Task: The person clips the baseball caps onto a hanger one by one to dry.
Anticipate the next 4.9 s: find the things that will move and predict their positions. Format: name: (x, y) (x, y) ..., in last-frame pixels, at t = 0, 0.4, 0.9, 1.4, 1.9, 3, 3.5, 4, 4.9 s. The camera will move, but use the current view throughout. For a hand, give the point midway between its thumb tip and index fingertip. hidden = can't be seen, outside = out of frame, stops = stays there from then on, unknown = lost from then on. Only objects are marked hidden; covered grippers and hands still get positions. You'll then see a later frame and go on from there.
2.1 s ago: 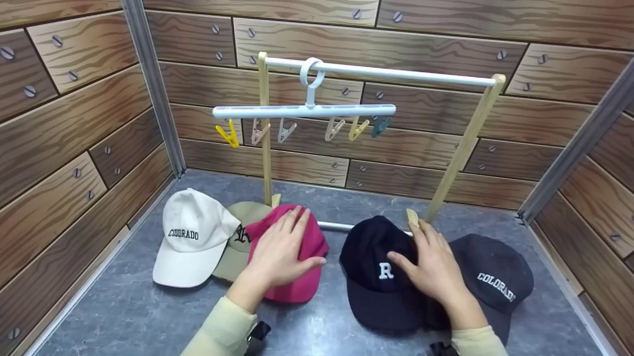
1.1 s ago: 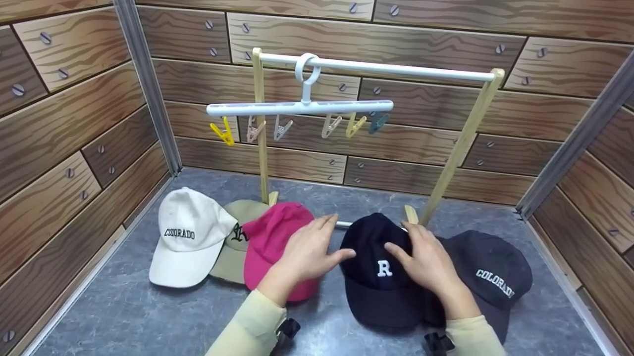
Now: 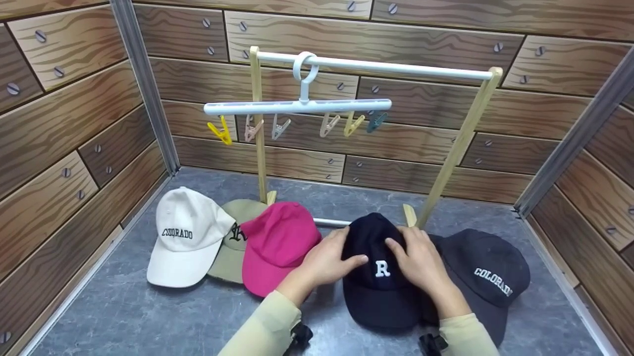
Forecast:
navy baseball cap with white R: (380, 271) (378, 272) (375, 274) (374, 274) (373, 274) (371, 275) (367, 274) (363, 276) (360, 276)

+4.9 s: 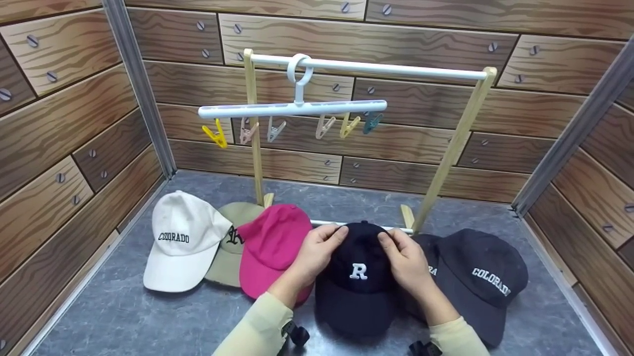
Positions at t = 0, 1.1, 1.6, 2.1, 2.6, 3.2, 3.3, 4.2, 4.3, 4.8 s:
right hand: (388, 242) (386, 242) (388, 241) (386, 242) (383, 239) (375, 246) (375, 246) (376, 244) stops

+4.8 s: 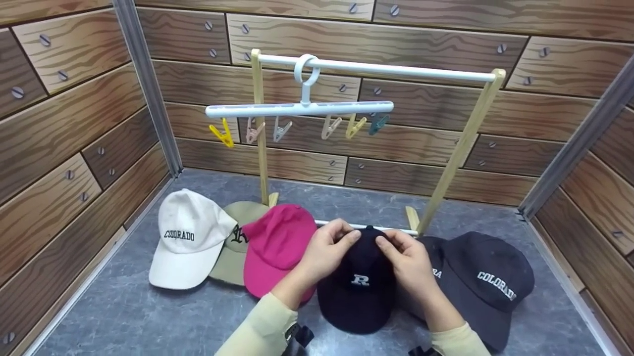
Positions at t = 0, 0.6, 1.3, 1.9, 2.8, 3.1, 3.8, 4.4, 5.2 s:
navy baseball cap with white R: (359, 280) (360, 270) (358, 259) (353, 248) (353, 228) (355, 221) (352, 210) (354, 201) (355, 194)
left hand: (365, 239) (366, 229) (362, 218) (358, 209) (357, 190) (357, 184) (356, 174) (360, 166) (362, 158)
right hand: (383, 241) (382, 232) (379, 221) (374, 211) (374, 191) (374, 183) (373, 175) (374, 167) (375, 158)

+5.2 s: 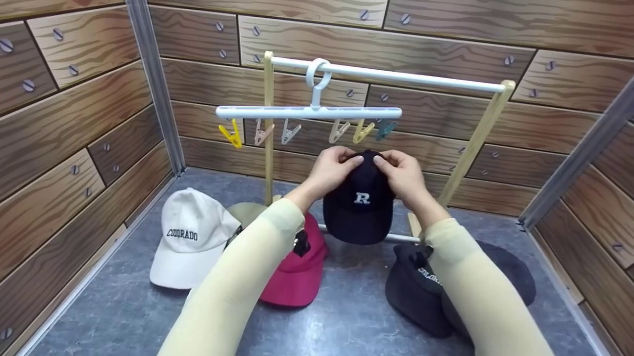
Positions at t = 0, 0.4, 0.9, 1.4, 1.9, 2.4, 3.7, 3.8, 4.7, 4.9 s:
right hand: (381, 163) (382, 160) (383, 156) (382, 153) (384, 150) (386, 143) (387, 123) (386, 122) (384, 134) (385, 139)

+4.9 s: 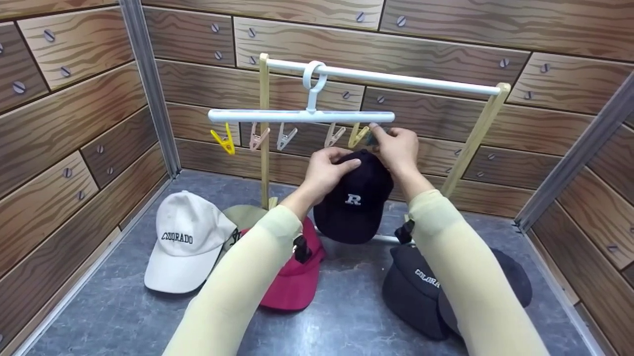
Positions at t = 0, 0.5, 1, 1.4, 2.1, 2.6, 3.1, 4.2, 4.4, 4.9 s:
left hand: (367, 164) (364, 167) (360, 169) stops
right hand: (382, 141) (379, 143) (378, 147) (379, 153) (381, 156) (376, 155) stops

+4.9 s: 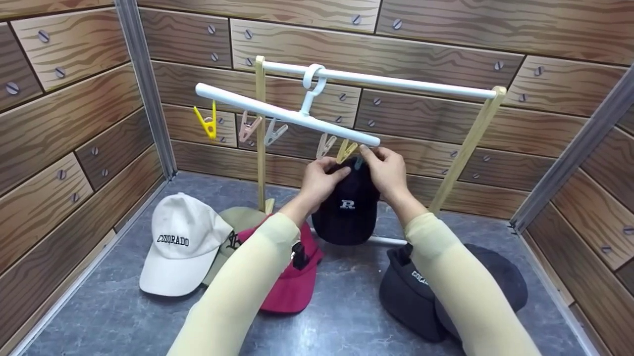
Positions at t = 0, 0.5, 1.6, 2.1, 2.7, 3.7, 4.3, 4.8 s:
navy baseball cap with white R: (347, 203) (348, 203) (350, 212) (352, 213) (352, 211) stops
white hanger with colored clips: (301, 119) (300, 116) (312, 115) (318, 115) stops
left hand: (356, 172) (355, 176) (353, 187) (354, 189) (351, 188) (348, 194) (350, 198) (359, 206)
right hand: (370, 158) (368, 162) (368, 169) (371, 171) (373, 177) (383, 191) (388, 202) (391, 209)

